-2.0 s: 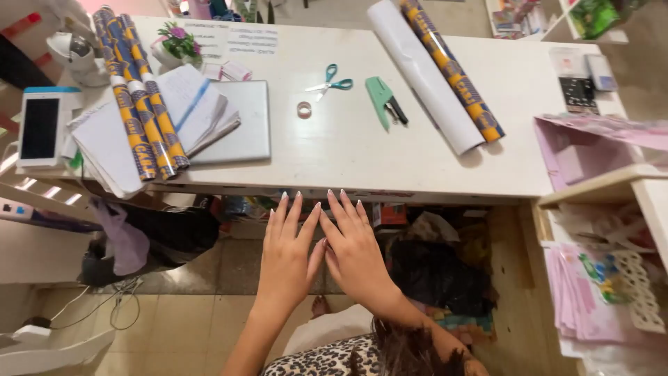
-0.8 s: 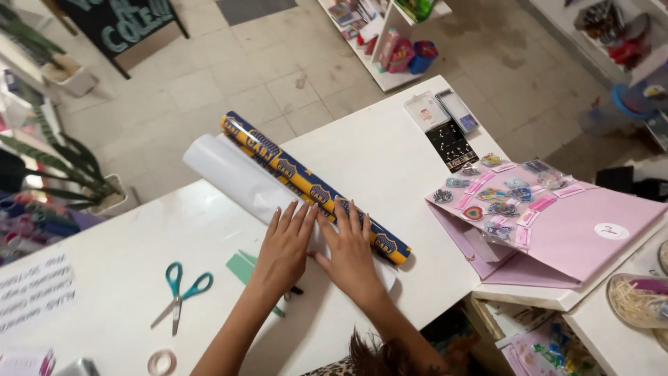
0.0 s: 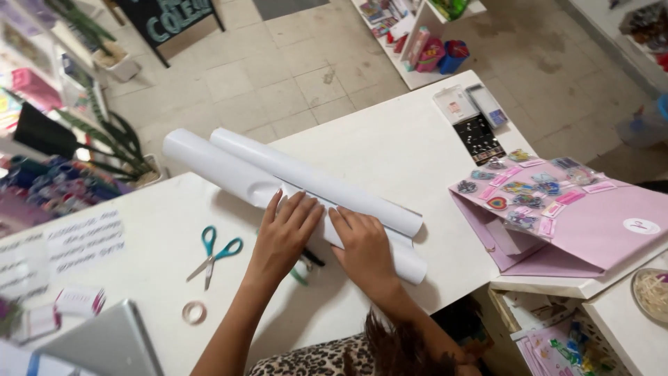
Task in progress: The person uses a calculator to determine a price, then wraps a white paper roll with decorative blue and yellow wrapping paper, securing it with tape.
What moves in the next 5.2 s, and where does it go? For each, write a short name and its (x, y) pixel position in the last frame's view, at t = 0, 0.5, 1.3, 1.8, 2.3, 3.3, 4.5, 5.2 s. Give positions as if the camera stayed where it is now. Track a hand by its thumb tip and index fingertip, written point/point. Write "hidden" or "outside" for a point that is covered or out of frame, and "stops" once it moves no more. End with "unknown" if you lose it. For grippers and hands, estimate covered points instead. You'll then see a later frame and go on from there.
blue and yellow wrapping paper with white back: (294, 204) (229, 234) (224, 243) (232, 237) (229, 251) (251, 249) (209, 260) (217, 249)
blue and yellow wrapping paper with white back: (318, 183) (301, 200) (270, 231) (272, 223) (260, 235) (293, 222) (249, 236) (238, 240)
left hand: (309, 218)/(321, 209) (265, 283)/(206, 257) (237, 278)/(189, 253) (249, 273)/(242, 251) (261, 279)/(240, 265) (217, 283)/(204, 271) (240, 297)/(222, 274) (249, 289)/(213, 264)
right hand: (334, 244)/(329, 211) (285, 278)/(283, 243) (252, 288)/(250, 250) (284, 255)/(282, 234) (258, 285)/(265, 250) (310, 235)/(305, 239) (274, 305)/(264, 268) (267, 334)/(257, 273)

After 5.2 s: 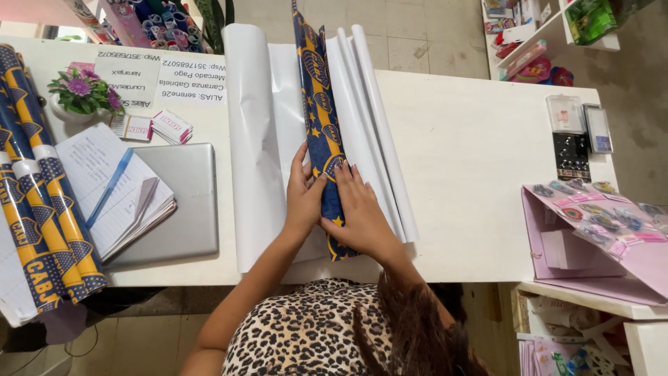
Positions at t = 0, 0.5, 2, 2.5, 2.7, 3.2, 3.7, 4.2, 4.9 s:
blue and yellow wrapping paper with white back: (287, 144) (287, 144) (287, 144) (287, 144) (287, 144) (287, 144) (287, 144) (287, 144) (320, 140)
blue and yellow wrapping paper with white back: (328, 136) (351, 131) (362, 134) (356, 142) (375, 145) (428, 152) (429, 145) (421, 137) (411, 144)
left hand: (324, 178)/(303, 143) (352, 183)/(333, 154) (388, 165)/(363, 155) (383, 176)/(363, 156) (391, 176)/(373, 142) (447, 178)/(412, 149) (442, 170)/(418, 154) (392, 197)/(386, 156) (346, 194)/(345, 155)
right hand: (321, 223)/(335, 169) (378, 192)/(376, 165) (391, 201)/(406, 173) (410, 202)/(405, 185) (413, 207)/(409, 183) (431, 218)/(443, 182) (420, 223)/(453, 186) (397, 221)/(401, 174) (356, 189)/(374, 155)

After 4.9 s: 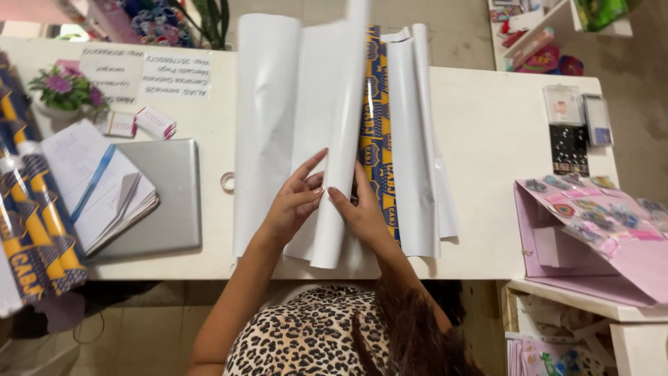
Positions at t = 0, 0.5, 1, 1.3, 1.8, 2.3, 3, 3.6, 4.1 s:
blue and yellow wrapping paper with white back: (303, 136) (273, 135) (240, 139) (149, 147) (133, 145) (136, 148) (143, 158) stops
left hand: (321, 191)/(323, 151) (252, 188)/(233, 177) (236, 191)/(236, 171) (120, 207)/(118, 177) (121, 220)/(116, 187) (134, 228)/(143, 196) (238, 244)/(234, 205) (368, 256)/(383, 225) (426, 371)/(460, 350)
right hand: (331, 186)/(352, 151) (282, 204)/(284, 167) (229, 217)/(229, 180) (144, 221)/(135, 182) (124, 226)/(130, 182) (150, 231)/(144, 195) (235, 234)/(251, 199) (374, 263)/(390, 233) (416, 364)/(463, 361)

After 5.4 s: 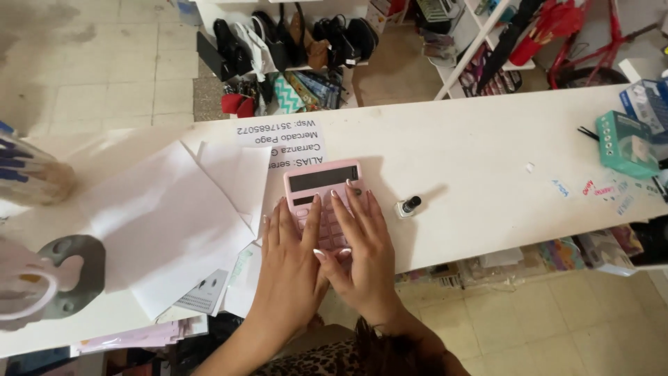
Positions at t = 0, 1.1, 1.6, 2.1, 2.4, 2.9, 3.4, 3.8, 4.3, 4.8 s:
pink calculator: (328, 204) outside outside outside outside outside stops
left hand: (339, 252)/(318, 199) outside outside outside outside outside outside outside outside outside
right hand: (321, 249)/(332, 194) outside outside outside outside outside outside outside outside outside

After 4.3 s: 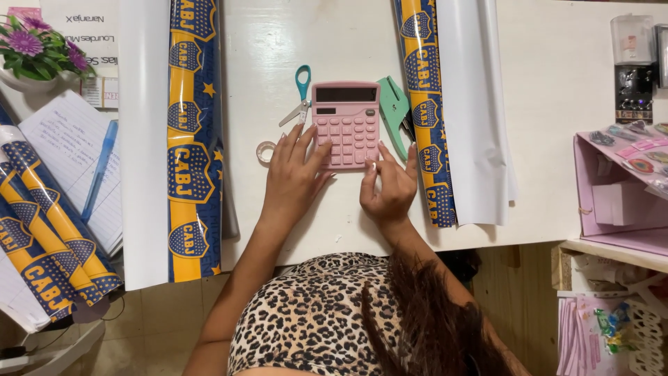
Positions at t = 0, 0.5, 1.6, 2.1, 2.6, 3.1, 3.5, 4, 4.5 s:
left hand: (331, 172)/(329, 144) (338, 169)/(341, 148) (329, 162)/(327, 144) (320, 157)/(320, 145) (328, 161)/(323, 147) (332, 163)/(328, 141) (332, 165)/(329, 141) (331, 163)/(327, 142) (328, 161)/(323, 142)
right hand: (370, 165)/(369, 168) (370, 164)/(366, 160) (362, 157)/(362, 151) (358, 161)/(359, 152) (344, 180)/(335, 166) (365, 173)/(366, 183) (359, 172)/(361, 181) (362, 159)/(366, 146) (354, 162)/(361, 145)

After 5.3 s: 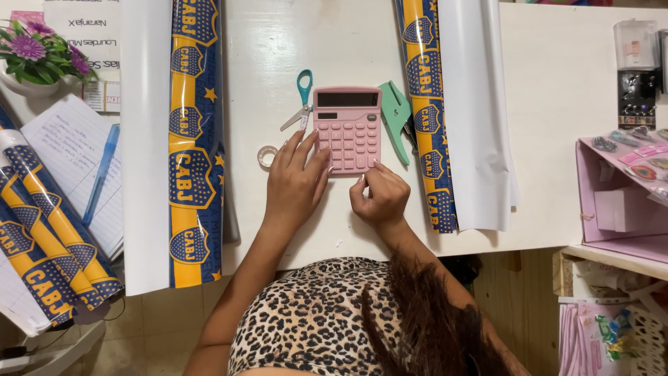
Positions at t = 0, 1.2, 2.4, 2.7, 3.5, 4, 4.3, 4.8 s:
right hand: (361, 178)/(364, 189) (363, 167)/(362, 159) (351, 173)/(349, 158) (352, 172)/(350, 156) (358, 166)/(363, 148) (364, 173)/(364, 171) (361, 173)/(362, 182) (360, 173)/(361, 176)

